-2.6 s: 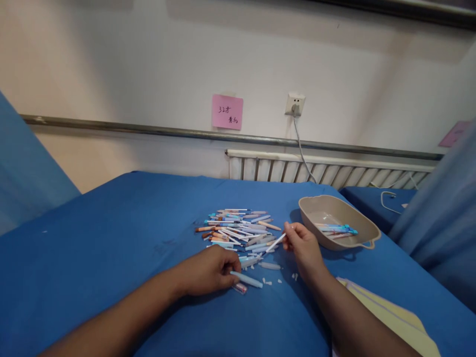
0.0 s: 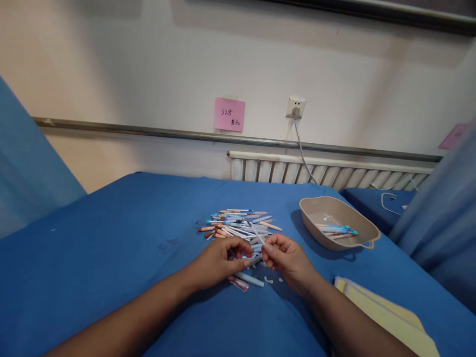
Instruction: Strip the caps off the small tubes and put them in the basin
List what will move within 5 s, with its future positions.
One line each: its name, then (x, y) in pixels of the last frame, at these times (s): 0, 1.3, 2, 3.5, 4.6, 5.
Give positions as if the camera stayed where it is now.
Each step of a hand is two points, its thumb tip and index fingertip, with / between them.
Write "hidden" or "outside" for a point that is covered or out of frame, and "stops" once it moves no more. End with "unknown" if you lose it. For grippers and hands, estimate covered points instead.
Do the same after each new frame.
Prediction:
light blue pen barrel: (249, 279) (228, 227) (240, 249) (219, 250) (209, 240) (210, 239)
thin white pen refill: (259, 237) (261, 234) (268, 243) (227, 225) (217, 218) (218, 217)
left hand: (253, 264)/(253, 260) (232, 230)/(233, 230) (248, 253)/(250, 253) (226, 246)/(228, 249) (215, 236)/(216, 237) (216, 236)/(217, 237)
right hand: (265, 246)/(265, 250) (273, 238)/(274, 243) (269, 240)/(268, 245) (269, 243)/(267, 244) (282, 231)/(283, 233) (280, 232)/(281, 234)

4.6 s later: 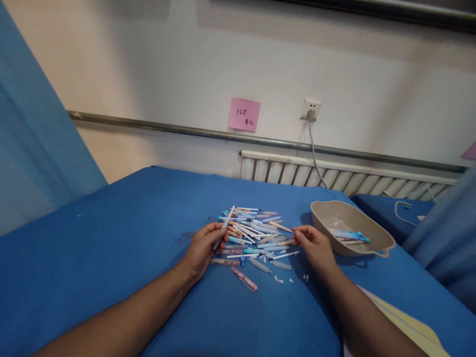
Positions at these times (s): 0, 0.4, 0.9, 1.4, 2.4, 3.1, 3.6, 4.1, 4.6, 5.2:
light blue pen barrel: (222, 233) (223, 232) (223, 233) (222, 232) (213, 229) (211, 230) (212, 232) (234, 239) (243, 255) (240, 259)
thin white pen refill: (231, 213) (232, 212) (232, 213) (231, 213) (221, 210) (219, 210) (220, 211) (246, 225) (260, 246) hidden
pen tube with turquoise end: hidden hidden hidden hidden hidden hidden hidden (268, 233) (280, 235) (270, 254)
left hand: (229, 229)/(228, 231) (229, 230)/(229, 231) (230, 230)/(229, 231) (228, 230)/(228, 231) (221, 225)/(220, 227) (218, 226)/(218, 227) (219, 227)/(219, 229) (238, 243)/(237, 243) (252, 260)/(252, 262) (250, 264)/(252, 266)
right hand: (293, 230)/(293, 232) (291, 231)/(291, 234) (285, 238)/(283, 240) (288, 243)/(285, 245) (250, 239)/(244, 239) (231, 244)/(225, 237) (236, 243)/(229, 234) (265, 232)/(266, 227) (282, 234)/(282, 230) (263, 259)/(267, 256)

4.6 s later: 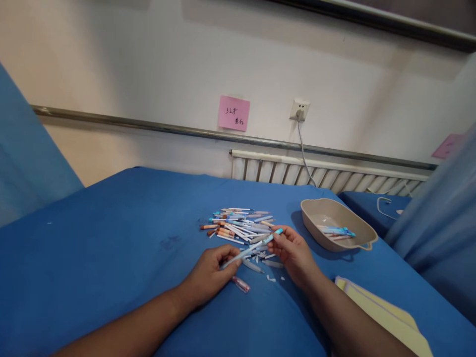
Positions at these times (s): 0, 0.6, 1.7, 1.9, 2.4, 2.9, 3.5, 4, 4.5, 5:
light blue pen barrel: (235, 259) (233, 263) (235, 259) (233, 257) (235, 258) (232, 258) (234, 257) (243, 275) (226, 272) (220, 266)
pen tube with turquoise end: (272, 236) (263, 256) (261, 257) (261, 256) (260, 257) (260, 257) (261, 251) (255, 262) (242, 243) (236, 236)
left hand: (244, 263)/(245, 265) (243, 267)/(245, 269) (242, 253)/(239, 264) (244, 257)/(238, 249) (240, 249)/(239, 255) (243, 261)/(240, 251) (244, 263)/(243, 261) (253, 277)/(251, 284) (244, 252)/(240, 262) (236, 244)/(234, 253)
right hand: (275, 235)/(274, 231) (255, 261)/(260, 258) (255, 261)/(255, 260) (256, 259)/(256, 259) (254, 260)/(256, 261) (254, 260)/(256, 259) (255, 255)/(258, 253) (257, 262)/(258, 263) (286, 252)/(291, 255) (289, 265)/(290, 265)

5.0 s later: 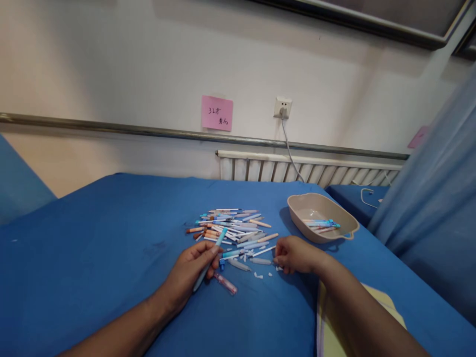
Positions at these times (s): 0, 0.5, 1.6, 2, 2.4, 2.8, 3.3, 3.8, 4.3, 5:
light blue pen barrel: (204, 271) (200, 270) (189, 256) (190, 255) (190, 255) (190, 254) (174, 250) stops
pen tube with turquoise end: (220, 239) (215, 237) (198, 228) (200, 227) (201, 227) (201, 226) (183, 220) (181, 220) (181, 219) (176, 221)
left hand: (220, 246)/(219, 256) (215, 245)/(216, 251) (202, 233)/(203, 238) (203, 233)/(204, 238) (204, 233)/(204, 239) (204, 232)/(204, 238) (187, 225)/(189, 231) (184, 225)/(188, 230) (184, 225)/(187, 230) (179, 227)/(182, 235)
right hand: (277, 262)/(278, 262) (269, 252)/(271, 254) (265, 245)/(260, 246) (266, 249)/(260, 248) (269, 248)/(266, 250) (273, 240)/(271, 244) (266, 251)/(263, 255) (265, 249)/(264, 255) (262, 246)/(259, 250) (197, 249)/(188, 247)

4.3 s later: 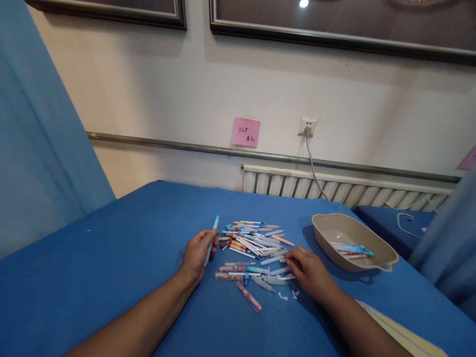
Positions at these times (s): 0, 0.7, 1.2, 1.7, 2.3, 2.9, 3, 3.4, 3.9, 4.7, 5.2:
light blue pen barrel: (209, 250) (207, 251) (238, 260) (252, 275) (253, 278) (251, 278) (251, 281) (253, 284) (253, 284) (245, 264) (208, 241)
pen tube with turquoise end: (216, 224) (211, 225) (247, 248) (264, 266) (264, 270) (263, 272) (265, 275) (266, 278) (265, 278) (254, 254) (217, 231)
small blue pen cap: hidden hidden (262, 245) (271, 258) (271, 260) (270, 261) (272, 266) (274, 272) (273, 272) hidden hidden
left hand: (218, 230)/(219, 235) (214, 231)/(215, 239) (246, 257)/(242, 264) (263, 277)/(258, 283) (264, 279)/(259, 286) (261, 282)/(257, 289) (262, 284)/(258, 292) (263, 286)/(261, 294) (264, 285)/(263, 292) (253, 260)/(248, 274) (227, 240)/(224, 243)
right hand: (289, 261)/(285, 264) (226, 254)/(218, 251) (264, 251)/(266, 246) (279, 259)/(276, 254) (276, 263)/(273, 258) (279, 269)/(272, 266) (277, 272)/(271, 270) (274, 269)/(276, 278) (275, 271)/(276, 274) (289, 280)/(291, 284) (293, 275)/(294, 279)

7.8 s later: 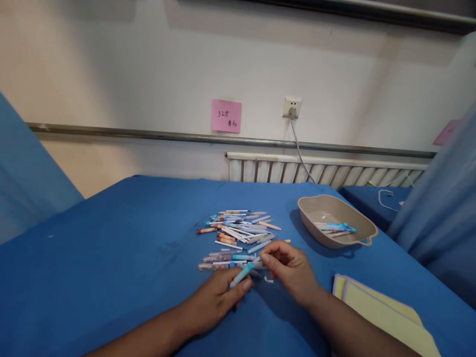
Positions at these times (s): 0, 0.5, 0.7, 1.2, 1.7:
right hand: (262, 255)/(264, 260) (262, 264)/(262, 269) (260, 267)/(259, 272) (255, 269)/(256, 271) (268, 247)/(263, 256)

